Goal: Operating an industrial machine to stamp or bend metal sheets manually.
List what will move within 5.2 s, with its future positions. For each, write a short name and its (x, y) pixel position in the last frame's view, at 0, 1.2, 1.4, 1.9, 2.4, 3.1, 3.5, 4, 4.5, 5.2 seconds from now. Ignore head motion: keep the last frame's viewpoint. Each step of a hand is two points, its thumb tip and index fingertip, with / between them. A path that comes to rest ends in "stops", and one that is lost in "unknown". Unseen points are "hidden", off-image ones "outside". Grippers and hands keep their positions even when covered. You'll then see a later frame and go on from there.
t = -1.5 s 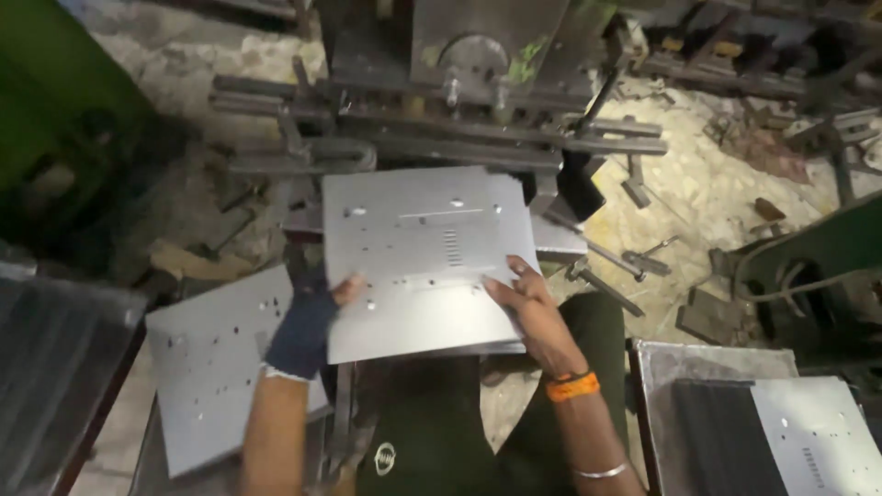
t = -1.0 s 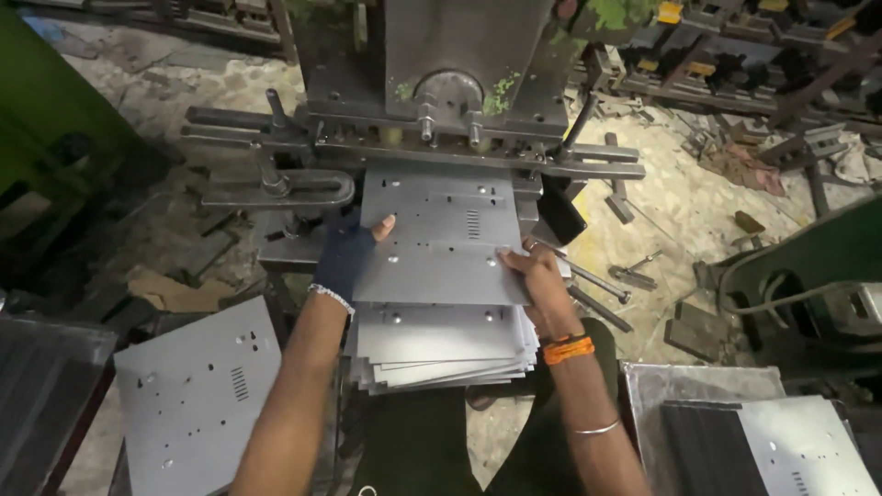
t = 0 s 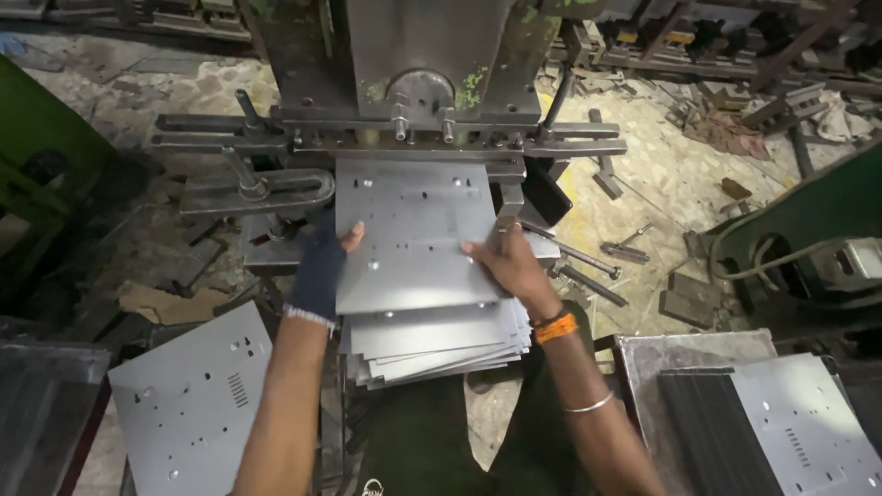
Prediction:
perforated silver metal sheet: (418, 234) (423, 237) (421, 234) (417, 236) (419, 232) (434, 330) stops
perforated silver metal sheet: (197, 406) (197, 406) (197, 406) (197, 406) (197, 406) (197, 406) (195, 418) (181, 421) (382, 288) (413, 235)
left hand: (362, 225)/(352, 227) (369, 221)/(367, 229) (370, 212)/(341, 211) (363, 210)/(352, 202) (363, 205)/(351, 194) (173, 403)/(159, 398) (146, 439)/(127, 463) (162, 459)/(145, 430) (327, 305)/(315, 274) (359, 221)/(350, 227)
right hand: (466, 247)/(487, 237) (496, 229)/(490, 212) (490, 225)/(490, 214) (485, 225)/(481, 211) (485, 221)/(482, 207) (272, 397)/(266, 372) (236, 431)/(252, 398) (229, 449)/(225, 412) (447, 288)/(461, 270) (475, 220)/(490, 220)

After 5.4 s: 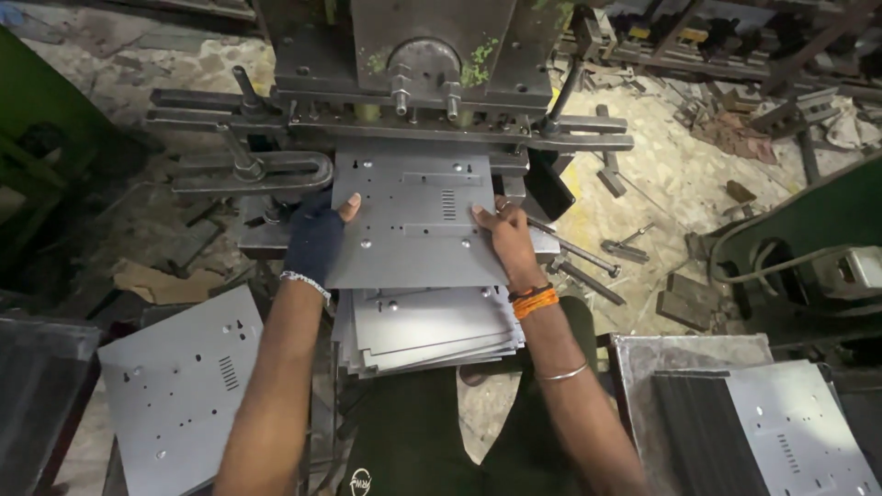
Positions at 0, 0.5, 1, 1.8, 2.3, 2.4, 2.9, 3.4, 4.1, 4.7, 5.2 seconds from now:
perforated silver metal sheet: (416, 216) (418, 217) (388, 288) (431, 230) (418, 215) (416, 212) (411, 214) (413, 310) stops
perforated silver metal sheet: (186, 389) (186, 389) (186, 389) (186, 389) (186, 389) (186, 389) (186, 389) (186, 389) (163, 397) (143, 399) (307, 334)
left hand: (358, 200)/(352, 197) (355, 195)/(352, 189) (299, 246)/(344, 242) (376, 219)/(377, 215) (358, 194)/(347, 192) (356, 194)/(354, 198) (354, 191)/(348, 189) (290, 255)/(276, 242) (135, 398)/(118, 407) (112, 399)/(130, 419) (294, 320)/(280, 289)
right hand: (475, 208)/(476, 202) (471, 204)/(479, 210) (421, 240)/(407, 191) (494, 214)/(495, 219) (475, 193)/(472, 192) (473, 192)/(473, 191) (470, 190)/(470, 188) (480, 206)/(505, 184) (238, 385)/(257, 353) (196, 401)/(188, 373) (422, 284)/(426, 256)

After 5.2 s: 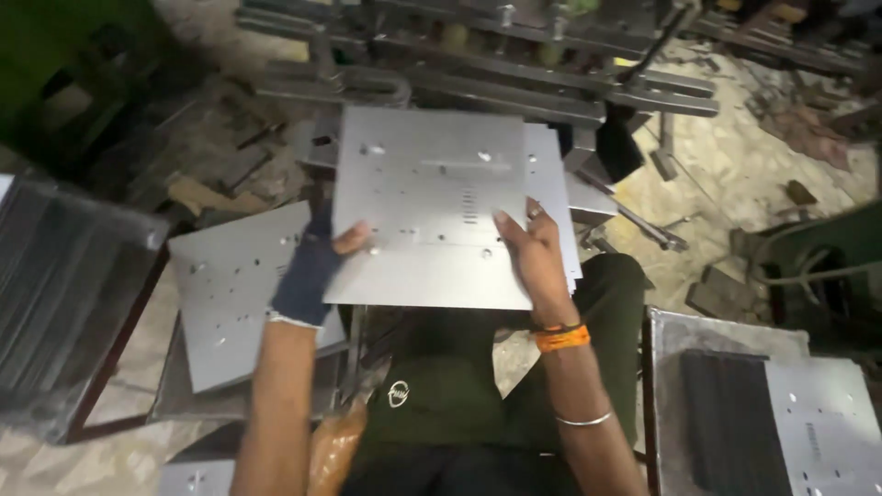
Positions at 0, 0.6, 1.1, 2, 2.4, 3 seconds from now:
perforated silver metal sheet: (431, 209) (501, 149) (492, 156) (490, 156) (458, 238) (492, 184)
left hand: (369, 227)/(354, 198) (451, 138)/(443, 138) (434, 131)/(430, 138) (421, 121)/(435, 136) (366, 158)/(434, 168) (436, 167)/(439, 171)
right hand: (500, 214)/(504, 190) (562, 155)/(560, 168) (552, 153)/(553, 161) (532, 160)/(559, 154) (468, 188)/(452, 131) (581, 167)/(605, 149)

